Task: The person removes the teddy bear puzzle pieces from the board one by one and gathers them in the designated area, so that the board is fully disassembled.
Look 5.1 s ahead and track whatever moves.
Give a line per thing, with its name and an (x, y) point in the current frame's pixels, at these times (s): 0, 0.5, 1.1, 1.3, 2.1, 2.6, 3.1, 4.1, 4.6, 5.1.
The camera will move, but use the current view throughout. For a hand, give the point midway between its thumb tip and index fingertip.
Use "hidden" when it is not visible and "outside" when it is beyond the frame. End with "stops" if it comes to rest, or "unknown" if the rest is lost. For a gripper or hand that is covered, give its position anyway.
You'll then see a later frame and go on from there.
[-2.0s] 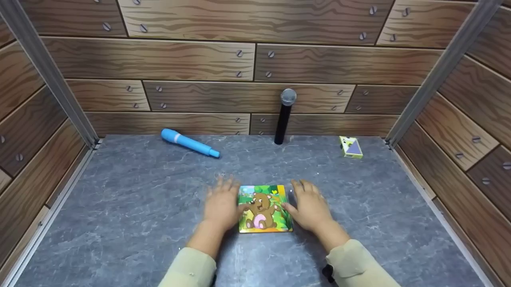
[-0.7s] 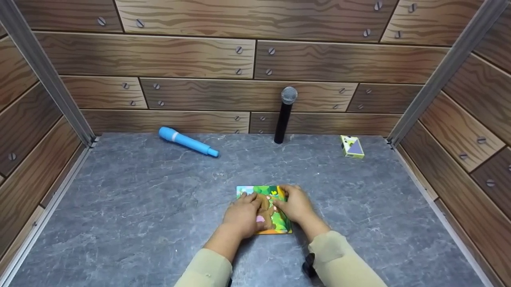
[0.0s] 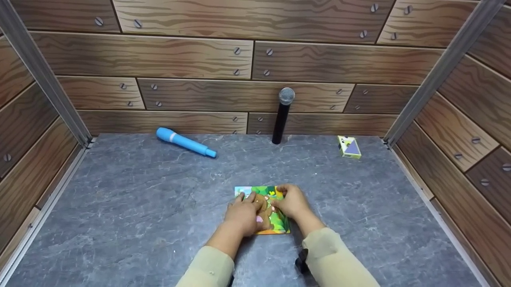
green puzzle piece with yellow butterfly: (274, 193) (274, 193) (274, 193) (274, 193) (274, 192) (274, 193) (275, 192) (290, 186) (295, 186) (295, 185)
right hand: (281, 197) (282, 198) (282, 199) (282, 199) (286, 197) (285, 197) (286, 195) (301, 188) (305, 187) (306, 185)

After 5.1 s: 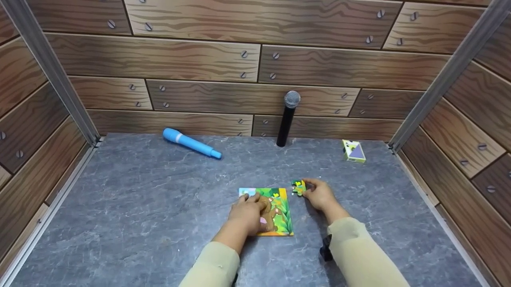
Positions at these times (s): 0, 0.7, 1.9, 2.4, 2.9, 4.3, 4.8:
right hand: (310, 189) (309, 189) (312, 189) (309, 191) (295, 188) (276, 202) (276, 202)

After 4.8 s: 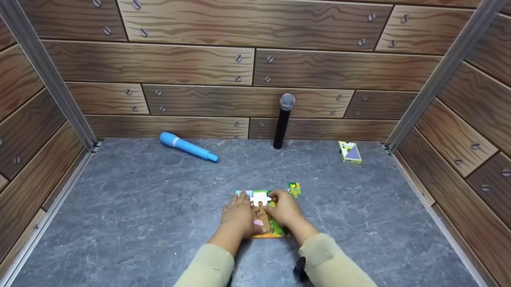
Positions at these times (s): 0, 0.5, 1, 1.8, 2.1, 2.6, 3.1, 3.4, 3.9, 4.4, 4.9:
green and brown bear-head puzzle piece: (259, 198) (259, 197) (259, 197) (266, 193) (276, 189) (289, 183) (299, 179) (307, 179) (312, 183) stops
right hand: (273, 204) (273, 201) (273, 199) (278, 195) (288, 190) (301, 185) (311, 181) (318, 181) (324, 184) (326, 187) (327, 188)

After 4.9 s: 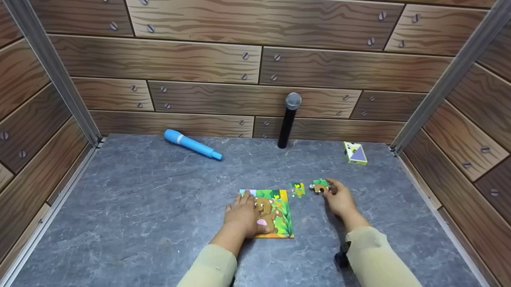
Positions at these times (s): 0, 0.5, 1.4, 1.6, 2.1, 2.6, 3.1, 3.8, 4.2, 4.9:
right hand: (331, 189) (332, 189) (331, 188) (331, 188) (331, 188) (325, 185) (304, 185) (277, 195) (268, 203) (264, 206)

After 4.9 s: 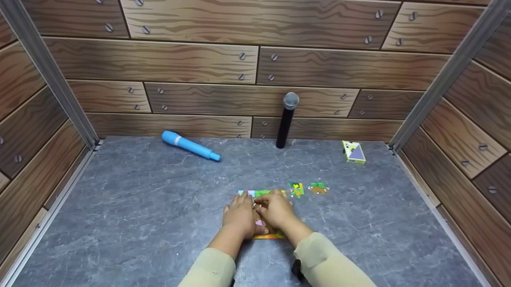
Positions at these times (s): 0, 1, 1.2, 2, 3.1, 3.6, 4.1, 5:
sky-blue and green corner puzzle piece: (246, 193) (246, 193) (246, 193) (249, 197) (256, 192) (270, 184) (290, 177) (328, 174)
right hand: (263, 207) (263, 207) (262, 207) (263, 206) (270, 198) (284, 191) (304, 184) (342, 181)

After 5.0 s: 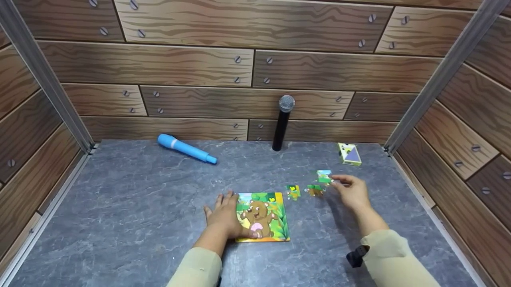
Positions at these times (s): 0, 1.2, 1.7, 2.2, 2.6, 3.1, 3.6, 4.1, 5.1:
sky-blue and green corner puzzle piece: (324, 176) (336, 187) stops
right hand: (338, 183) (349, 192) (348, 194) (347, 195) (347, 195) (347, 195) (351, 189) (343, 183) (304, 194)

